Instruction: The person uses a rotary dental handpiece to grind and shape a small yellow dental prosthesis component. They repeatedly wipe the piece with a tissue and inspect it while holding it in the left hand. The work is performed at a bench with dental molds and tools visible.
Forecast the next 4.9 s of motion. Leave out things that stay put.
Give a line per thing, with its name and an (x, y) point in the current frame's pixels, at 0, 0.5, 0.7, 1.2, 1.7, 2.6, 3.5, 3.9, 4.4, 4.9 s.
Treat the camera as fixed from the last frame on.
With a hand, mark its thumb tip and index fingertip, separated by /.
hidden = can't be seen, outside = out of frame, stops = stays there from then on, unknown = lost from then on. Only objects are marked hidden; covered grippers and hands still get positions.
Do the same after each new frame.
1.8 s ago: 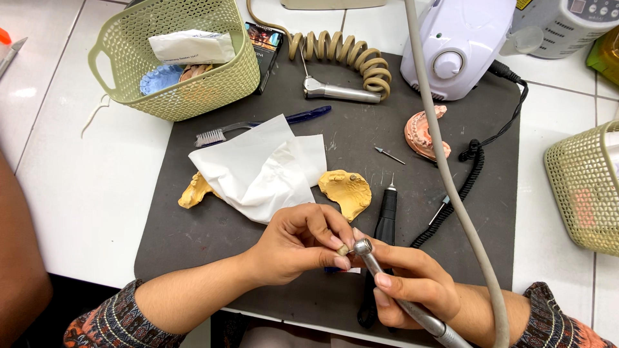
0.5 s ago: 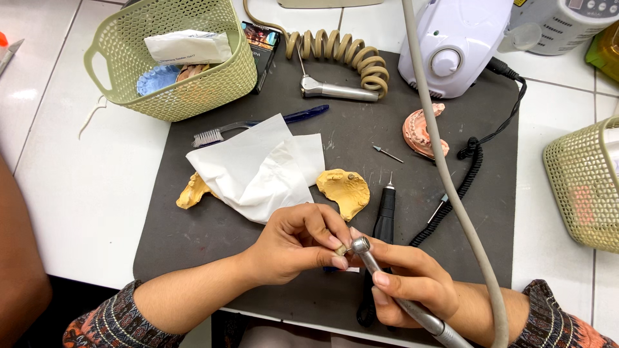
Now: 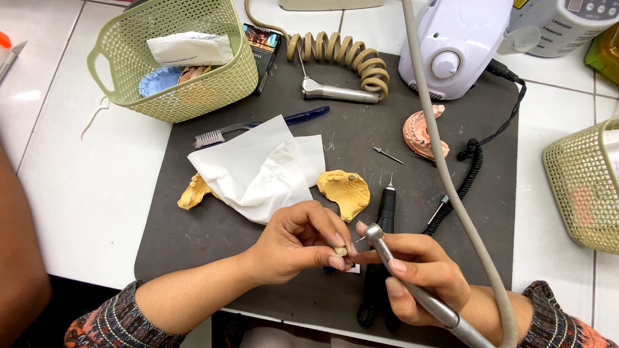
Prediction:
silver dental handpiece: (418, 292) (428, 248) (429, 250) (428, 249) (415, 203) (433, 261) (404, 286) (400, 286) stops
small yellowish dental crown: (340, 250) hidden hidden hidden hidden (298, 170) (340, 231) stops
crumpled white tissue: (263, 171) (276, 174) (279, 174) (278, 179) (277, 179) (262, 162) stops
left hand: (337, 261)/(331, 245) (285, 185)/(270, 177) (287, 190)/(274, 181) (283, 193)/(279, 187) (276, 183)/(279, 174) (299, 180)/(296, 169) (331, 233)/(338, 226) (332, 234)/(334, 226) stops
right hand: (392, 279)/(393, 261) (406, 228)/(409, 209) (405, 230)/(406, 211) (407, 228)/(410, 213) (417, 200)/(412, 176) (402, 236)/(404, 217) (378, 270)/(385, 258) (374, 270)/(378, 260) stops

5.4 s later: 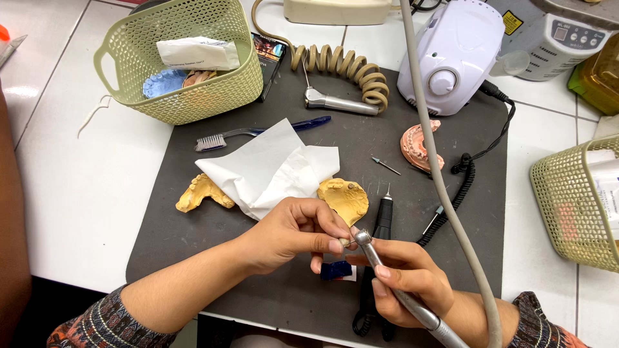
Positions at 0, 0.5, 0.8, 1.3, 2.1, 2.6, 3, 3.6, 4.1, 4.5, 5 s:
right hand: (375, 281)/(379, 267) (378, 282)/(383, 267) (376, 282)/(381, 267) (378, 281)/(382, 267) (376, 280)/(380, 268) (379, 280)/(385, 267) (380, 279)/(384, 268) (381, 275)/(385, 266) stops

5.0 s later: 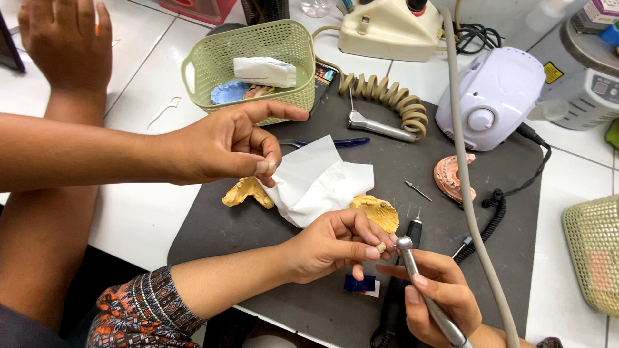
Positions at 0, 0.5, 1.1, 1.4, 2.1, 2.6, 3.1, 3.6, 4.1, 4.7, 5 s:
silver dental handpiece: (427, 301) (430, 303) (430, 304) (429, 303) (429, 308) (448, 307) (452, 300) (452, 299) (446, 289) (443, 284) (444, 284)
small yellowish dental crown: (381, 247) (380, 247) (380, 247) (380, 245) (380, 250) (365, 213) (354, 208) (343, 203) (333, 198) hidden hidden
crumpled white tissue: (316, 182) (316, 182) (316, 182) (316, 182) (316, 182) (316, 182) (319, 186) (321, 180) (330, 195) stops
left hand: (371, 249)/(370, 241) (370, 251)/(365, 240) (372, 251)/(365, 242) (373, 251)/(364, 241) (372, 254)/(365, 246) (358, 220)/(354, 211) (335, 218)/(337, 207) (339, 204)/(338, 192) (331, 165)/(338, 162) (324, 157)/(333, 162) (322, 155)/(331, 160)
right hand: (412, 285)/(419, 273) (408, 287)/(416, 275) (407, 287)/(414, 276) (405, 287)/(413, 277) (407, 290)/(414, 281) (422, 280)/(429, 268) (422, 268)/(425, 255) (423, 266)/(426, 251) (423, 263)/(426, 250) stops

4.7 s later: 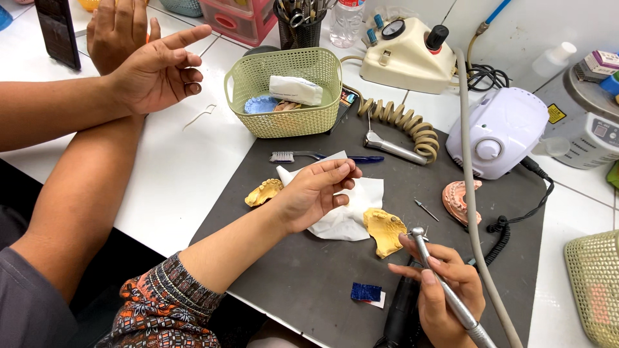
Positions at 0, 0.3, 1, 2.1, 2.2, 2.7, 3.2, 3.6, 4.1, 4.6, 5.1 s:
silver dental handpiece: (448, 293) (449, 293) (456, 303) (447, 299) (449, 301) (447, 293) (453, 296) (449, 294) (446, 291) (447, 295) (463, 276)
small yellowish dental crown: hidden hidden hidden hidden hidden hidden (358, 205) (294, 200) (290, 191) (288, 189) (412, 279)
left hand: (345, 165)/(352, 171) (343, 164)/(350, 169) (346, 214)/(352, 206) (350, 212)/(357, 201) (355, 213)/(358, 202) (364, 204)/(373, 197) (349, 200)/(356, 202) (285, 192)/(278, 194) (290, 184)/(286, 182) (281, 183)/(287, 183) (357, 263)/(375, 270)
right hand: (428, 270)/(434, 258) (429, 270)/(432, 257) (429, 275)/(432, 264) (424, 274)/(427, 263) (423, 274)/(425, 263) (424, 273)/(428, 261) (429, 272)/(432, 258) (428, 270)/(432, 256) (427, 269)/(431, 254) (427, 271)/(432, 257) (448, 260)/(449, 249)

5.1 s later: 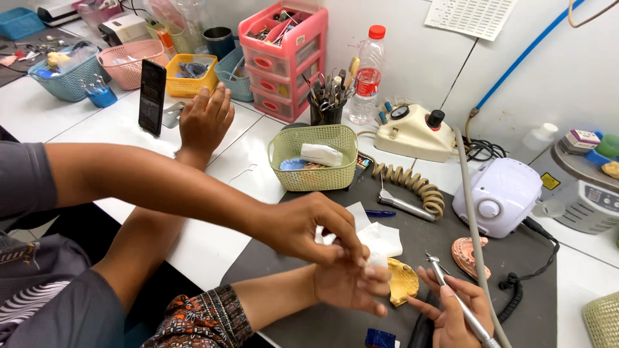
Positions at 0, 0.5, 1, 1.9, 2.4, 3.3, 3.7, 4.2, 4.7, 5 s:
silver dental handpiece: (461, 305) (471, 272) (443, 265) hidden hidden (481, 281) (459, 273) (449, 269) (450, 263) (442, 254)
small yellowish dental crown: (398, 276) outside hidden hidden hidden hidden outside outside outside outside
left hand: (356, 269)/(370, 274) outside outside outside outside outside outside outside outside outside
right hand: (446, 291)/(447, 280) (457, 245)/(460, 239) outside outside unknown

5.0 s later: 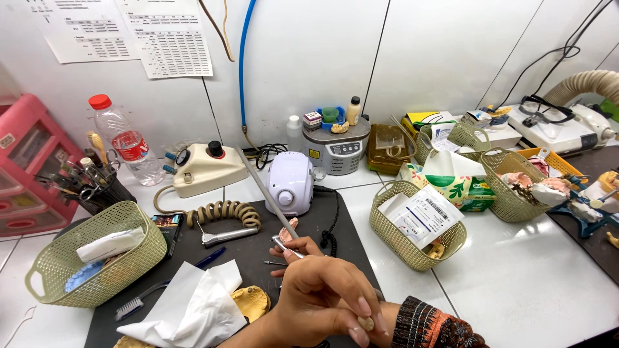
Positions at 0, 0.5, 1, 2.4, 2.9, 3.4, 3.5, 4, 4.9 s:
silver dental handpiece: (293, 253) (288, 253) (281, 248) (293, 253) (322, 272) (330, 280) (326, 277) (335, 262) (358, 259)
small yellowish dental crown: (366, 323) (365, 322) (367, 283) hidden (251, 295) (287, 304) (290, 307) (303, 312) (305, 304)
left hand: (364, 335)/(358, 304) (352, 316)/(355, 299) (355, 279)/(356, 266) (97, 262)/(98, 245) (244, 303)/(238, 280) (277, 310)/(275, 291) (281, 315)/(280, 292) (290, 318)/(295, 299) (285, 303)/(298, 297)
right hand: (288, 249)/(284, 244) (287, 251)/(283, 246) (291, 254)/(288, 239) (286, 252)/(286, 241) (282, 270)/(286, 250) (282, 270)/(280, 243) (287, 266)/(279, 243) (310, 251)/(300, 236) (351, 255)/(338, 229)

